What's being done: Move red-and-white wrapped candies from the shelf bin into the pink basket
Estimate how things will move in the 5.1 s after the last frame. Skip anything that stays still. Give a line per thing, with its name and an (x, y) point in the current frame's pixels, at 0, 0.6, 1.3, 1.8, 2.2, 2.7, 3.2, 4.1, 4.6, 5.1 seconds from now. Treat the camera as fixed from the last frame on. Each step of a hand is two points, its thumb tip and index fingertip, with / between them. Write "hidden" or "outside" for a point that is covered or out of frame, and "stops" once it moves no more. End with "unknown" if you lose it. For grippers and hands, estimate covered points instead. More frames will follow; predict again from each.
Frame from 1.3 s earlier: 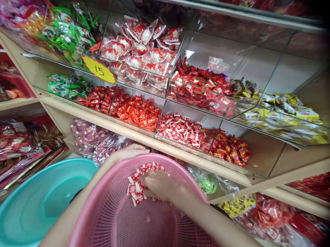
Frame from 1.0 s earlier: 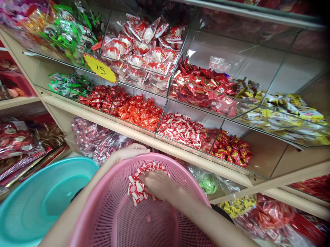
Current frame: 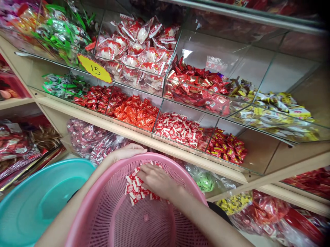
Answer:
right hand: (142, 180)/(141, 179) (141, 184)/(141, 178) (156, 150)/(159, 148) (189, 139)/(188, 132) (186, 135)/(187, 133) (170, 138)/(174, 131) (175, 137)/(179, 132) (176, 137)/(175, 129) (180, 139)/(177, 133) (174, 138)/(177, 136)

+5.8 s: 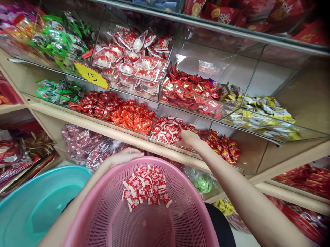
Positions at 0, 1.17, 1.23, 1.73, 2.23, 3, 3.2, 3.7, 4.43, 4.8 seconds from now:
left hand: (146, 155)/(143, 161) (145, 155)/(144, 161) (145, 155)/(144, 161) (144, 155)/(144, 160) (144, 155)/(144, 160) (143, 151)/(144, 156) (137, 138)/(144, 148) (137, 138)/(143, 147) stops
right hand: (177, 144)/(179, 141) (150, 188)/(155, 185) (150, 188)/(154, 184) (151, 187)/(153, 181) (152, 185)/(153, 179) (150, 187)/(153, 179) (148, 188)/(152, 178) (149, 186)/(153, 178) (179, 135)/(178, 133) (173, 129)/(173, 128)

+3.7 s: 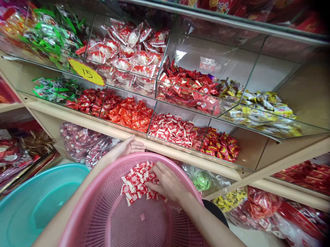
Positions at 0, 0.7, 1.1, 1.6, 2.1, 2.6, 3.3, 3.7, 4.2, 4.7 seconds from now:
right hand: (147, 184)/(151, 176) (177, 132)/(176, 131) (171, 126)/(172, 126) (174, 129)/(174, 129) (170, 136)/(167, 132) (170, 136)/(168, 132) (171, 138)/(170, 134) (179, 133)/(178, 129) (177, 133)/(179, 131) (178, 134)/(177, 128)

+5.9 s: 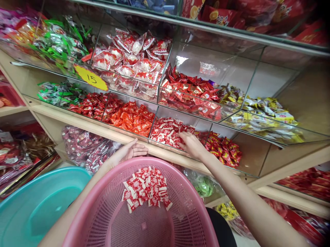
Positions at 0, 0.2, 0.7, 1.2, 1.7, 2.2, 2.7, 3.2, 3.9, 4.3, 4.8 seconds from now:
small handful of red-and-white wrapped candies: hidden hidden hidden hidden (175, 137) (154, 162) (156, 170) (158, 166) (153, 166) stops
right hand: (179, 142)/(176, 138) (179, 142)/(176, 138) (179, 142)/(176, 137) (180, 137)/(176, 131) (170, 138)/(170, 134) (153, 167)/(153, 162) (154, 174)/(151, 167) (158, 167)/(154, 161) (152, 169)/(150, 163) (152, 170)/(150, 167) (152, 170)/(151, 163)

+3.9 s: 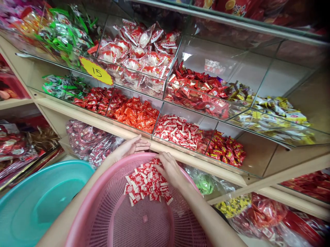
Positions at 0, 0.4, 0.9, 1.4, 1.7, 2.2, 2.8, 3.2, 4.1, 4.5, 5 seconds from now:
left hand: (141, 137)/(147, 142) (141, 136)/(147, 142) (141, 137)/(147, 142) (141, 136)/(147, 143) (141, 137)/(147, 143) (141, 137)/(147, 143) (141, 137)/(147, 143) (141, 137)/(147, 143) (141, 137)/(147, 142) (142, 138)/(147, 144) (148, 148)/(151, 156)
right hand: (154, 165)/(153, 159) (155, 166)/(153, 163) (155, 166)/(153, 159) (161, 162)/(160, 159) (159, 167)/(155, 161) (164, 161)/(161, 163) (173, 167)/(172, 172) (170, 167)/(169, 173) (165, 169)/(164, 170) (165, 167)/(164, 168) (180, 137)/(178, 138)

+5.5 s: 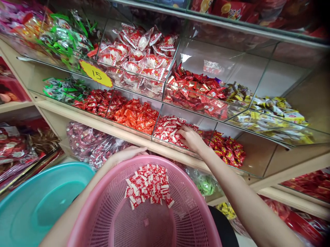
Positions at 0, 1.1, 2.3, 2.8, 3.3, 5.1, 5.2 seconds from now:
right hand: (182, 137)/(176, 134) (148, 184)/(149, 176) (145, 182)/(147, 180) (147, 186)/(149, 178) (146, 183)/(150, 176) (169, 137)/(174, 134) (170, 140)/(175, 137)

